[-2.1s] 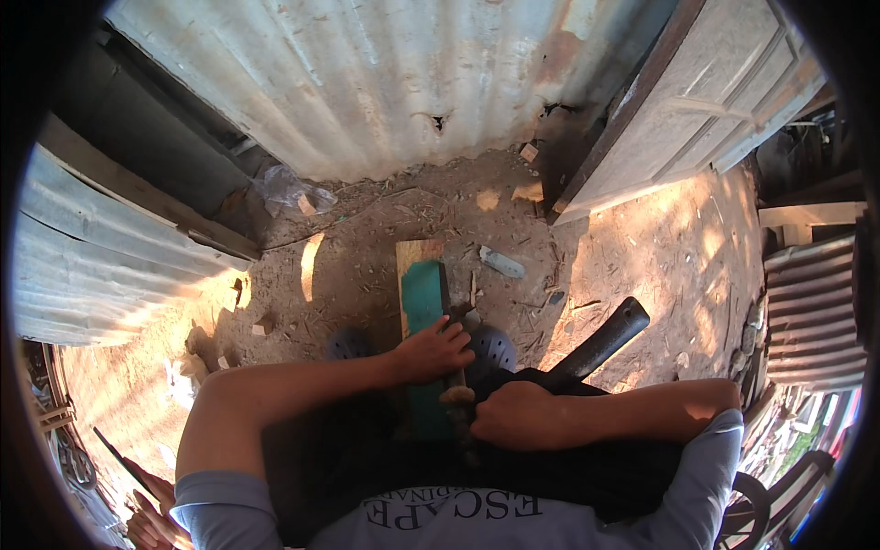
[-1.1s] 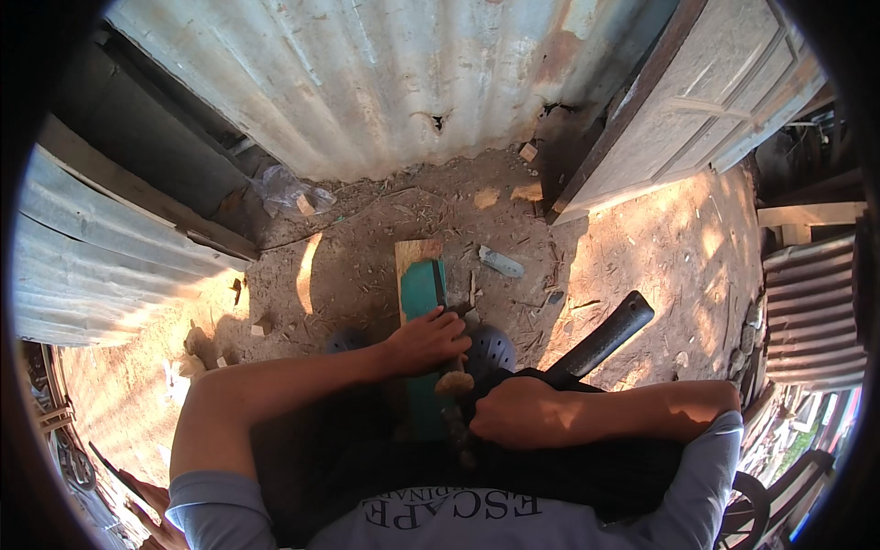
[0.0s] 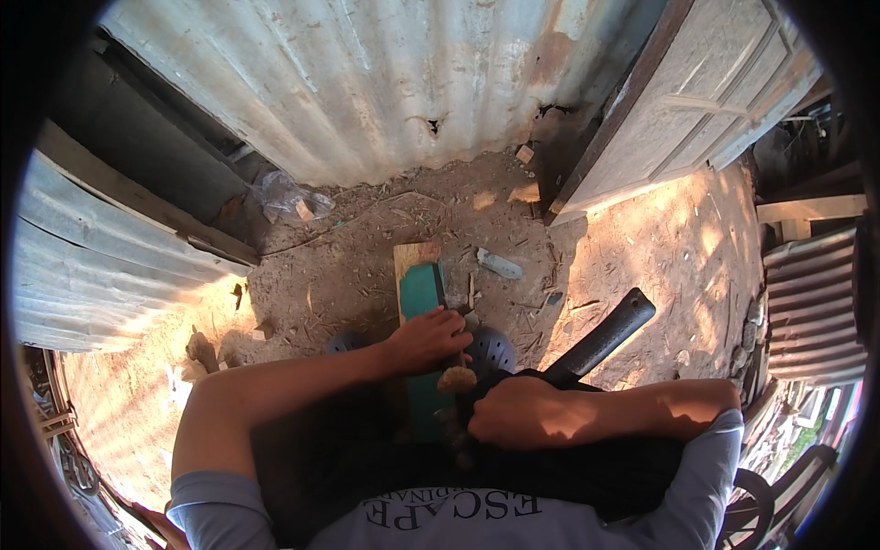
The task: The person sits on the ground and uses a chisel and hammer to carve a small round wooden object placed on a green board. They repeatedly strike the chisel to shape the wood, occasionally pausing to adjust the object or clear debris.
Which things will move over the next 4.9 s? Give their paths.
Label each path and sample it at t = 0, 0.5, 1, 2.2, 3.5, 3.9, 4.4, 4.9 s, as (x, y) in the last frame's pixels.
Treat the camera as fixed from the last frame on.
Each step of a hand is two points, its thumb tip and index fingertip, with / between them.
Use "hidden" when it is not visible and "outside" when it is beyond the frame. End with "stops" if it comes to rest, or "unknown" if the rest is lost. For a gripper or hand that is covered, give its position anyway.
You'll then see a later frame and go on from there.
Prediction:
right hand: (496, 436)/(501, 432) (491, 455)/(504, 446) (497, 444)/(506, 441) (495, 441)/(516, 430) (490, 444)/(499, 429) (490, 442)/(499, 429) (494, 441)/(504, 429) (489, 434)/(505, 425)

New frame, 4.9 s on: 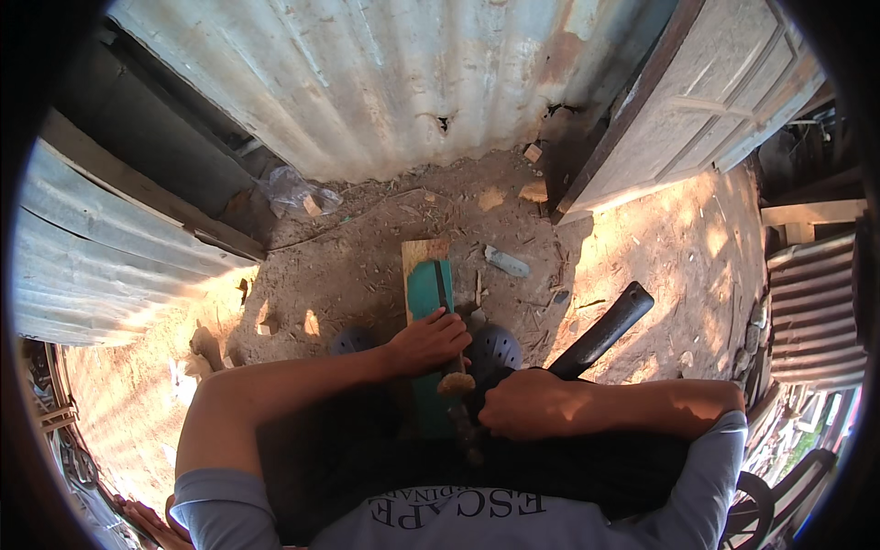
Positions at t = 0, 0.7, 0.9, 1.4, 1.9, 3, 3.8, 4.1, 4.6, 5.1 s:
right hand: (497, 431)/(513, 422) (499, 428)/(516, 421) (499, 428)/(516, 420) (495, 444)/(514, 432) (497, 449)/(517, 435) (504, 434)/(522, 419) (499, 435)/(511, 428) (497, 434)/(515, 420) (500, 429)/(520, 418) (500, 438)/(521, 421)

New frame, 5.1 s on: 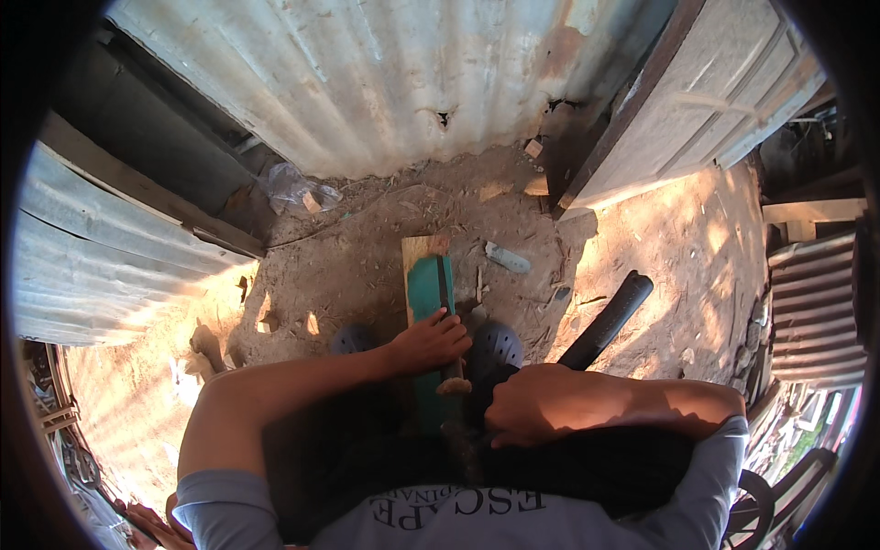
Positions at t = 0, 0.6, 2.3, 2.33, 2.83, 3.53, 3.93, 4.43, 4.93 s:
wooden-handled chisel: (448, 323) (448, 321) (453, 320) (454, 320) (454, 329) (458, 314) (456, 307) (374, 210) (365, 292)
black-handled ball-peen hammer: (560, 371) (548, 369) (569, 364) (570, 365) (554, 351) (549, 339) (559, 339) (559, 333) (541, 303)
left hand: (461, 360)/(459, 340) (462, 358)/(461, 338) (462, 356)/(461, 340) (463, 356)/(462, 340) (463, 363)/(464, 348) (462, 345)/(467, 335) (460, 332)/(469, 324) (403, 206)/(395, 205) (403, 272)/(390, 267)
right hand: (501, 435)/(522, 418) (496, 439)/(510, 427) (497, 426)/(513, 415) (497, 428)/(513, 417) (498, 424)/(516, 415) (508, 411)/(518, 406) (524, 402)/(530, 397) (515, 394)/(526, 383) (521, 299)/(537, 302)

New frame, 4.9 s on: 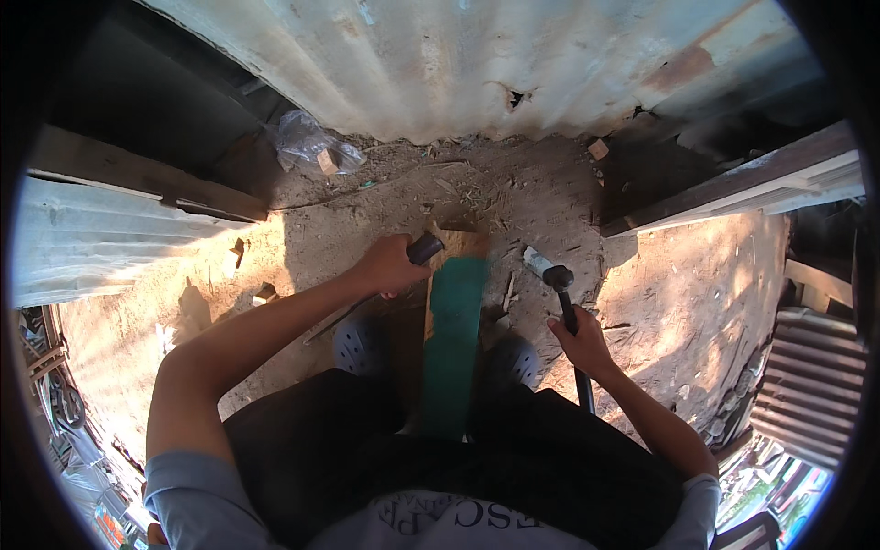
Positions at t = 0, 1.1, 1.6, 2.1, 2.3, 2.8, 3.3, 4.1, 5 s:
wooden-handled chisel: (381, 286) (420, 290) (484, 215) (426, 160) (451, 141) (540, 164) (576, 181) (615, 214) (555, 269)
black-handled ball-peen hammer: (575, 338) (577, 302) (577, 302) (577, 302) (577, 302) (577, 302) (577, 302) (650, 351) (697, 319)
green-painted wooden board: (451, 337) (449, 339) (483, 291) (472, 261) (477, 261) (483, 297) (487, 313) stops
left hand: (429, 272)/(413, 258) (444, 289)/(429, 277) (497, 219)/(484, 206) (458, 164)/(447, 158) (477, 152)/(469, 145) (551, 182)/(550, 176) (590, 201)/(585, 193) (635, 250)/(615, 226) (565, 312)/(564, 289)
right hand: (551, 321)/(566, 326) (461, 335)/(467, 318) (507, 278)/(519, 250) (490, 183)/(490, 178) (495, 186)/(493, 185) (515, 228)/(516, 232) (568, 294)/(576, 288) (629, 348)/(636, 348) (652, 313)/(650, 318)

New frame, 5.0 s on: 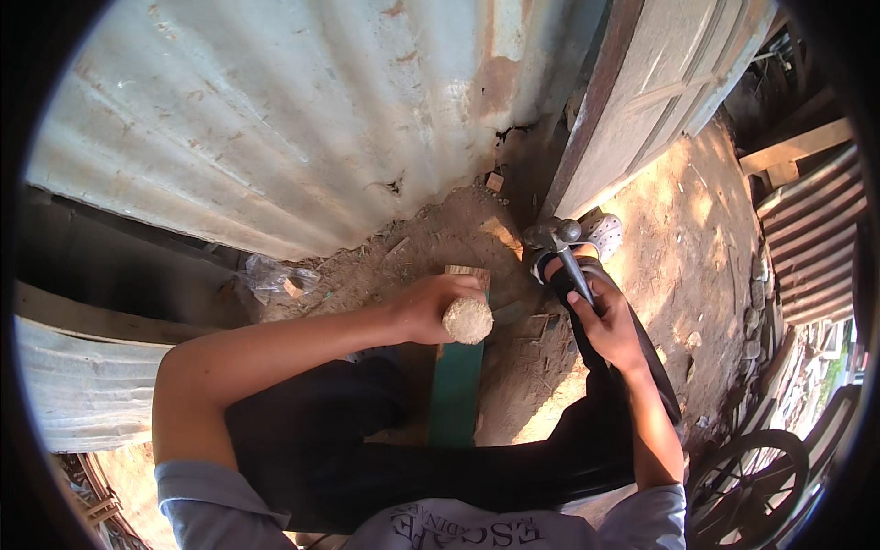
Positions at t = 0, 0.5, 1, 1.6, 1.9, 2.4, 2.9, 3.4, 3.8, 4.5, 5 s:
wooden-handled chisel: (462, 302) (464, 335) (472, 324) (474, 349) (475, 343) (469, 347) (478, 342) (473, 344) (472, 348) (469, 357) (466, 358)
black-handled ball-peen hammer: (582, 282) (555, 298) (635, 313) (632, 237) (597, 238) (572, 272) (585, 387) (598, 390) (595, 389) (577, 396) (570, 399)
left hand: (484, 331)/(478, 314) (473, 364)/(469, 349) (466, 353)/(475, 341) (478, 372)/(478, 361) (479, 369)/(481, 357) (472, 366)/(475, 358) (491, 363)/(489, 345) (488, 372)/(482, 351) (482, 377)/(480, 356) (481, 395)/(476, 374) (479, 395)/(474, 372)
right hand: (573, 296)/(578, 299) (549, 318)/(557, 326) (624, 312)/(631, 313) (601, 241)/(599, 235) (569, 275)/(574, 272) (548, 305)/(560, 295) (528, 459)/(543, 433) (527, 459)/(553, 441) (519, 460)/(543, 443) (506, 466)/(526, 453) (506, 469)/(518, 457)

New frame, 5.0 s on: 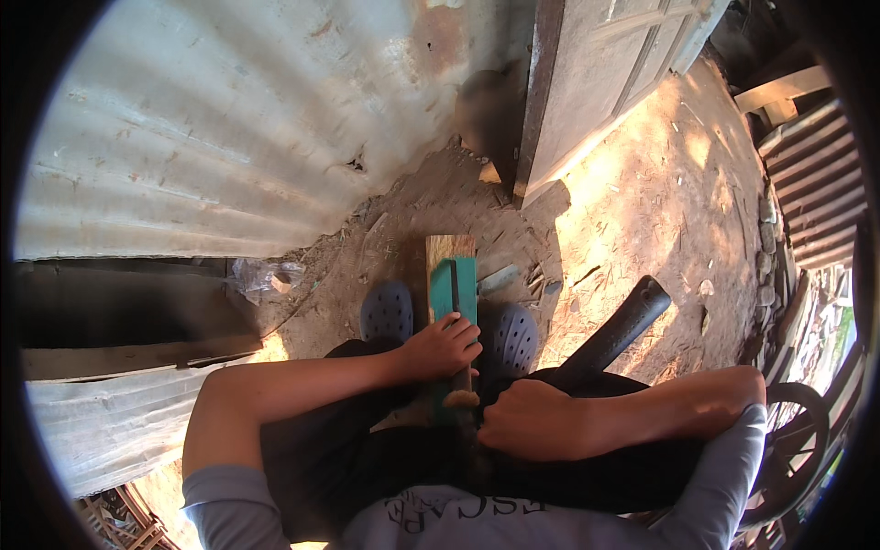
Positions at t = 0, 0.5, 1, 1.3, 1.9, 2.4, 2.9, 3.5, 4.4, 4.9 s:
wooden-handled chisel: (458, 334) (461, 334) (450, 323) (450, 325) (453, 332) (458, 333) (454, 330) (448, 305) (459, 329) (462, 330)
black-handled ball-peen hammer: (561, 379) (551, 379) (546, 370) (581, 377) (565, 391) (566, 386) (560, 388) (569, 379) (567, 383) (578, 386)
left hand: (476, 372)/(468, 348) (477, 369)/(470, 342) (450, 344)/(456, 333) (453, 345)/(458, 333) (464, 363)/(462, 346) (470, 367)/(465, 347) (470, 366)/(465, 346) (465, 340)/(458, 323) (476, 366)/(471, 351) (475, 369)/(471, 354)
right hand: (503, 454)/(515, 440) (499, 441)/(502, 430) (483, 449)/(496, 427) (492, 441)/(517, 418) (507, 450)/(522, 439) (502, 451)/(521, 434) (499, 457)/(516, 438) (500, 445)/(519, 428) (504, 455)/(516, 442) (512, 454)/(521, 446)

